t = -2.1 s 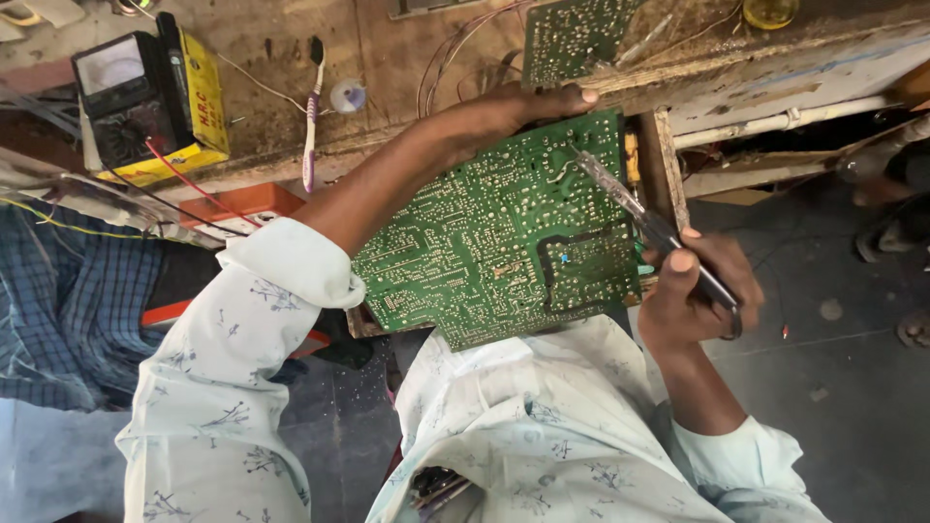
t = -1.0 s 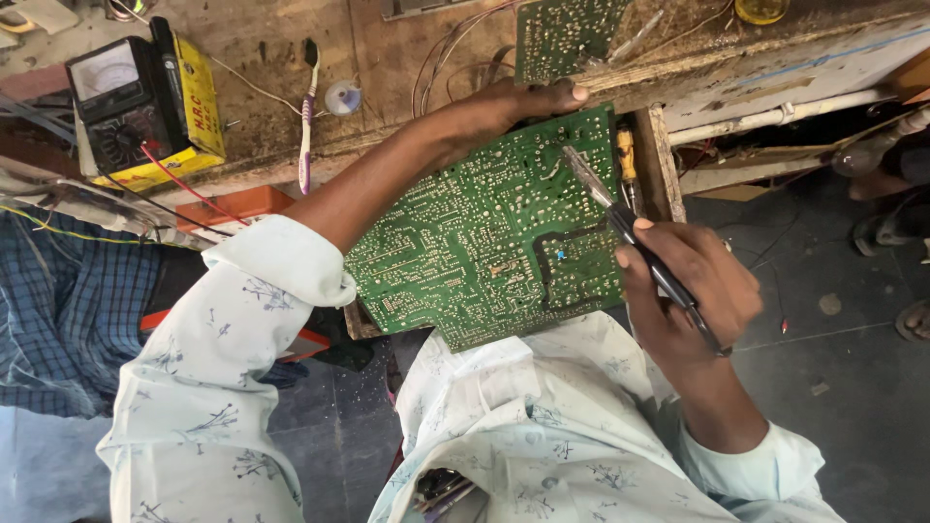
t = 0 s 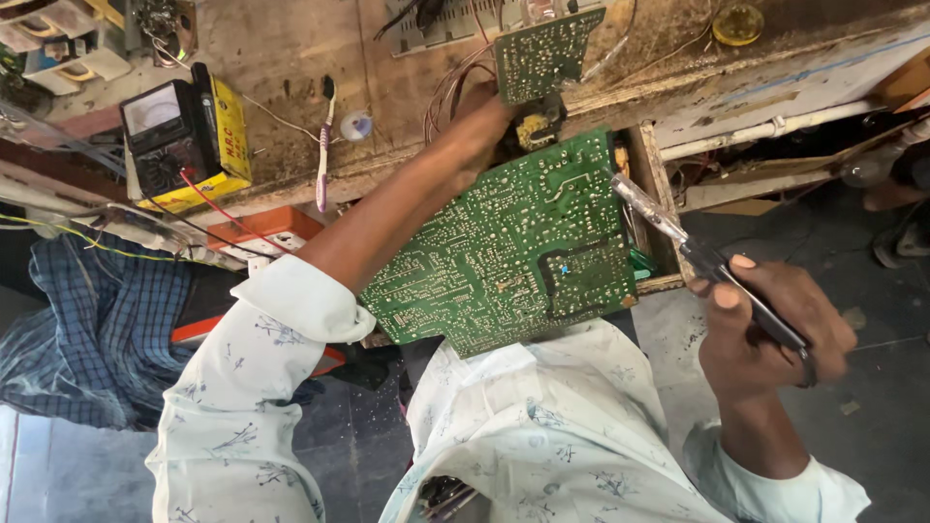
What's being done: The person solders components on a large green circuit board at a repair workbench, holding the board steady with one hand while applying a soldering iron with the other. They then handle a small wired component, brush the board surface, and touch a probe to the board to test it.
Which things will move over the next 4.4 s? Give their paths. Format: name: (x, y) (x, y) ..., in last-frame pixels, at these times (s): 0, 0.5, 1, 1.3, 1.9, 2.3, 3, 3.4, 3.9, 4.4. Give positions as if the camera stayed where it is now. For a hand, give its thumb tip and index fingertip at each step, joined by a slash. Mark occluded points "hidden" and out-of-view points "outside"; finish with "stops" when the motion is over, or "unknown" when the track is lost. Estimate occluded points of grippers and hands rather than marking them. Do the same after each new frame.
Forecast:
large green circuit board: (494, 244) (462, 188) (414, 240) (404, 369) (560, 383) stops
black-handled soldering iron: (703, 259) (675, 132) (662, 131) (698, 231) (695, 335) (719, 286) (800, 240) (845, 211) outside outside
small white solder wire spool: (356, 126) (356, 126) (356, 126) (356, 126) (356, 126) (356, 126) (356, 126) (356, 126) (391, 194) (393, 201)
black wired transformer with yellow label: (538, 125) (495, 32) (444, 92) (741, 408) stops
left hand: (537, 73)/(548, 98) (493, 9)/(510, 23) (449, 83)/(453, 86) (432, 309)/(409, 249) outside/(290, 485) (383, 517)/(374, 460) (480, 422)/(464, 375) (381, 259)/(366, 236) (408, 212)/(394, 181) (401, 233)/(391, 200)
right hand: (727, 280)/(744, 261) (717, 139)/(724, 137) (709, 126)/(684, 133) (738, 236)/(694, 241) (734, 333)/(700, 349) (769, 295)/(724, 302) (876, 250)/(824, 264) (893, 226)/(837, 247) outside outside

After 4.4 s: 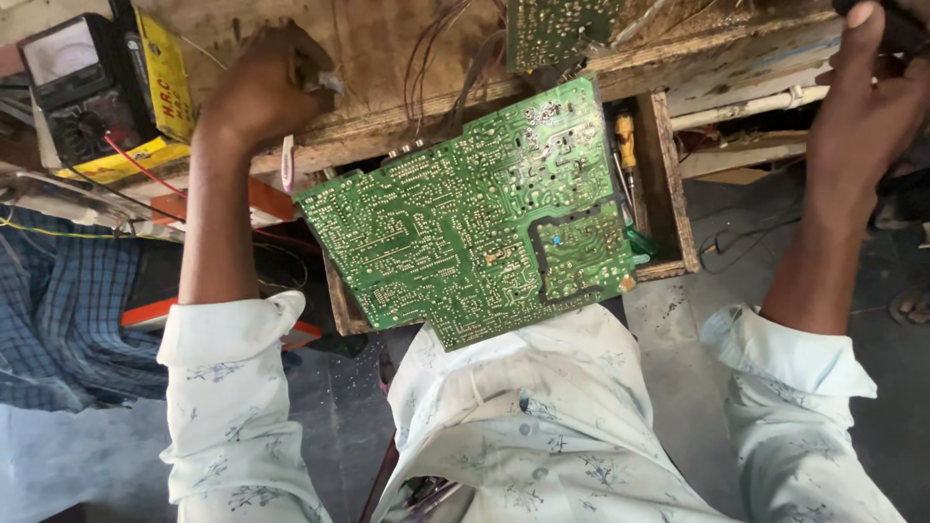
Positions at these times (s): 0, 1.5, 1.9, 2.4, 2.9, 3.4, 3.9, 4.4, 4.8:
black-handled soldering iron: (860, 9) (688, 245) (703, 244) (746, 163) (747, 163) (734, 165) (746, 162) (795, 137) (801, 124)
small white solder wire spool: (328, 81) (586, 307) (583, 297) (574, 216) (578, 132) (584, 127) (598, 124) (623, 134) (639, 131)
left hand: (331, 101)/(319, 64) (607, 323)/(608, 285) (618, 299)/(608, 285) (610, 207)/(596, 203) (599, 116)/(592, 115) (598, 114)/(594, 112) (615, 114)/(606, 112) (639, 122)/(632, 122) (647, 123)/(640, 126)
right hand: (863, 46)/(856, 46) (655, 296)/(699, 282) (666, 301)/(732, 281) (692, 249)/(744, 210) (773, 213)/(797, 164) (766, 193)/(775, 164) (779, 185)/(782, 162) (861, 150)/(849, 141) (849, 128)/(854, 114)

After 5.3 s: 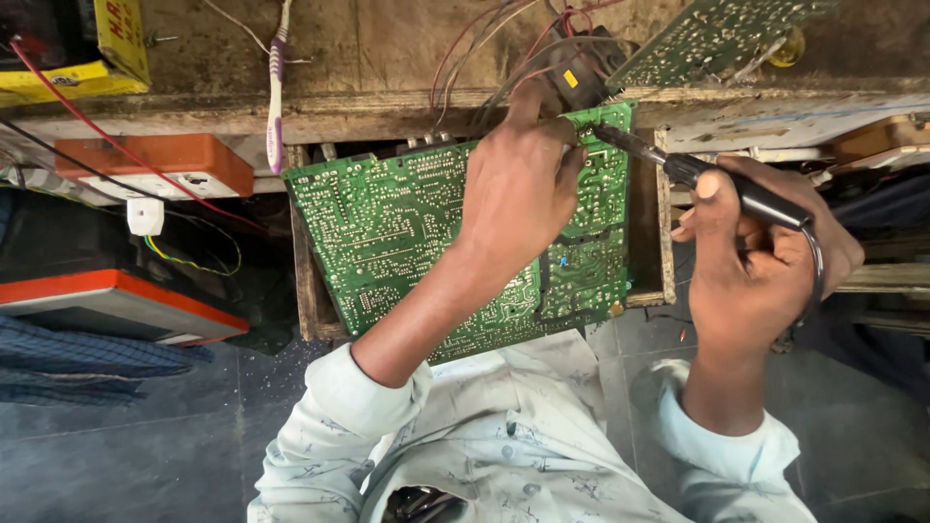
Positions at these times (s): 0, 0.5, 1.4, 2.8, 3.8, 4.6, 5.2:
black-handled soldering iron: (689, 170) (689, 188) (705, 202) (710, 247) (740, 233) (740, 221) (742, 220)
small white solder wire spool: (567, 154) (567, 172) (563, 192) (561, 227) (587, 217) (594, 217) (608, 214)
left hand: (577, 154)/(566, 157) (586, 175)/(569, 168) (581, 195)/(573, 173) (579, 227)/(567, 209) (606, 222)/(596, 203) (617, 219)/(604, 205) (625, 215)/(614, 201)
right hand: (712, 170)/(727, 166) (708, 192)/(727, 182) (726, 210)/(746, 196) (728, 255)/(735, 246) (766, 236)/(772, 224) (770, 225)/(763, 228) (775, 224)/(773, 219)

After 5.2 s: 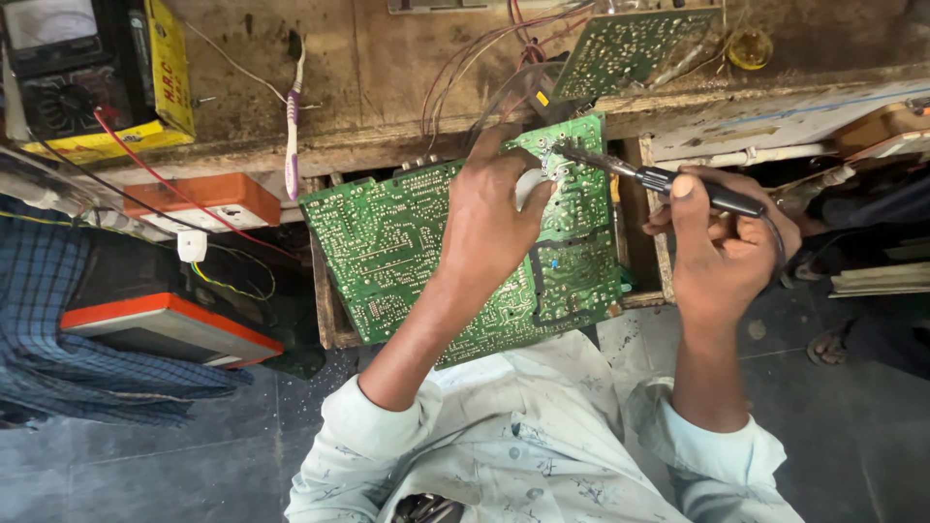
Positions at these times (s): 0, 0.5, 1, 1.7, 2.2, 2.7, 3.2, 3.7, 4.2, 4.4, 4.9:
black-handled soldering iron: (658, 180) (664, 201) (660, 217) (661, 219) (661, 210) (659, 203) (656, 206) (671, 219) (671, 220) (675, 218) (676, 208)
small white solder wire spool: (530, 186) (532, 200) (522, 212) (537, 214) (543, 209) (538, 204) (536, 204) (538, 210) (546, 210) (549, 208) (557, 202)
left hand: (547, 186)/(535, 173) (549, 198)/(537, 187) (543, 211)/(526, 197) (557, 214)/(541, 196) (559, 208)/(546, 188) (556, 206)/(541, 186) (556, 203)/(537, 184) (558, 209)/(541, 192) (561, 209)/(545, 192) (562, 209)/(545, 193) (571, 203)/(555, 186)
right hand: (687, 180)/(689, 177) (691, 201)/(689, 199) (686, 219)/(687, 216) (682, 230)/(694, 218) (673, 212)/(683, 205) (678, 204)/(686, 196) (675, 210)/(685, 202) (693, 225)/(702, 209) (696, 223)/(704, 214) (696, 224)/(704, 215) (690, 213)/(703, 202)

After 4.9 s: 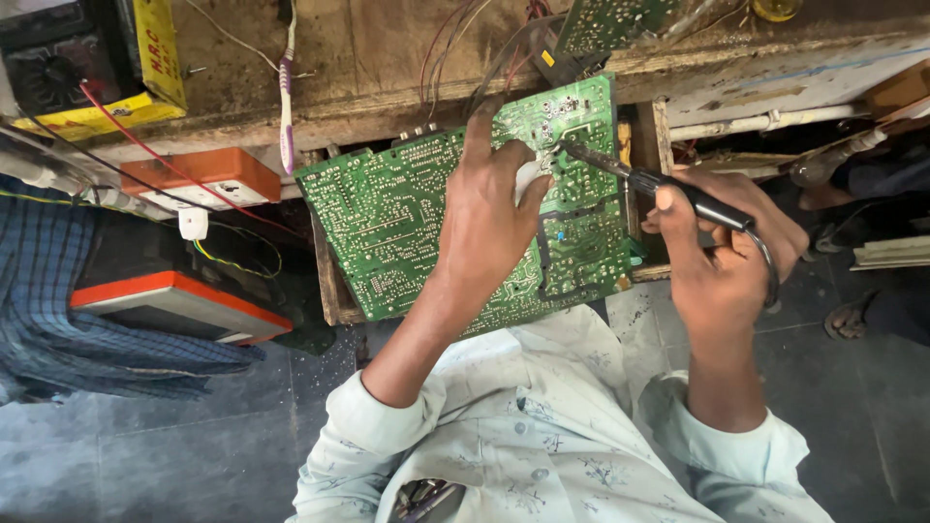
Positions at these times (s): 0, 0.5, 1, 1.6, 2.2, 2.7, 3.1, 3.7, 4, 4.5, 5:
black-handled soldering iron: (650, 183) (662, 181) (661, 177) (662, 176) (679, 162) (716, 137) (726, 124) (715, 118) (713, 112) (711, 88) (712, 77)
small white solder wire spool: (529, 179) (541, 176) (535, 167) (537, 165) (552, 151) (575, 134) (584, 112) (587, 110) (589, 105) (603, 96) (608, 90)
left hand: (543, 180)/(527, 162) (559, 174)/(540, 160) (553, 166)/(537, 148) (556, 165)/(538, 148) (575, 152)/(556, 134) (601, 128)/(588, 115) (596, 99)/(594, 99) (599, 97)/(595, 99) (600, 93)/(597, 94) (615, 92)/(608, 76) (623, 88)/(615, 62)
right hand: (664, 189)/(677, 175) (680, 191)/(696, 177) (681, 183)/(691, 176) (683, 180)/(692, 177) (703, 172)/(710, 166) (741, 147)/(751, 140) (751, 131)/(756, 125) (740, 121)/(746, 115) (735, 116)/(742, 112) (717, 98)/(739, 79) (718, 78)/(743, 66)

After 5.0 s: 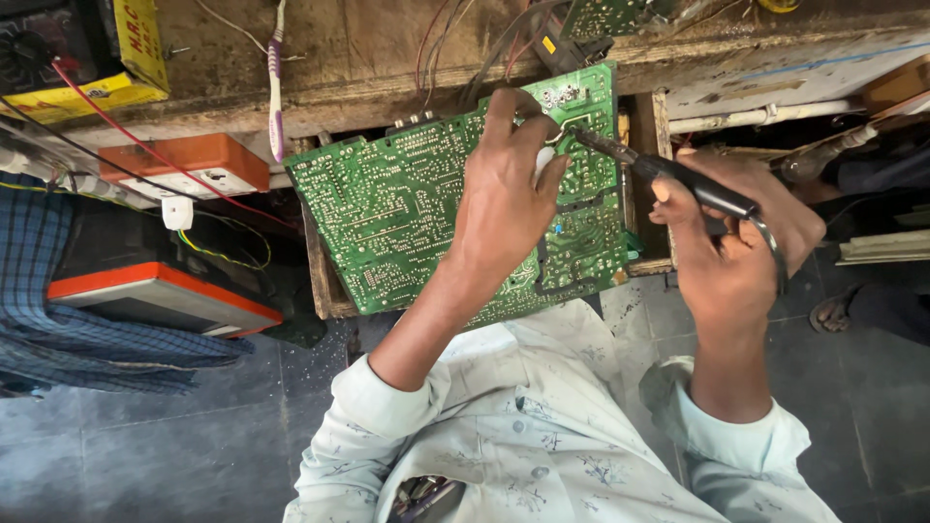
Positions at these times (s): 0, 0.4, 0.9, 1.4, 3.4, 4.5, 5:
black-handled soldering iron: (654, 169) (657, 163) (662, 158) (652, 161) hidden (882, 64) hidden
small white solder wire spool: (545, 163) (542, 157) (541, 152) (527, 154) hidden (349, 18) (422, 22)
left hand: (563, 161)/(552, 133) (559, 157)/(550, 129) (558, 150)/(549, 118) (544, 151)/(535, 116) (291, 359)/(273, 361) (360, 19)/(358, 8) (459, 248)/(482, 237)
right hand: (660, 171)/(688, 160) (665, 175)/(689, 162) (687, 169)/(697, 152) (672, 167)/(681, 159) (730, 200)/(719, 214) (900, 93)/(891, 82) unknown

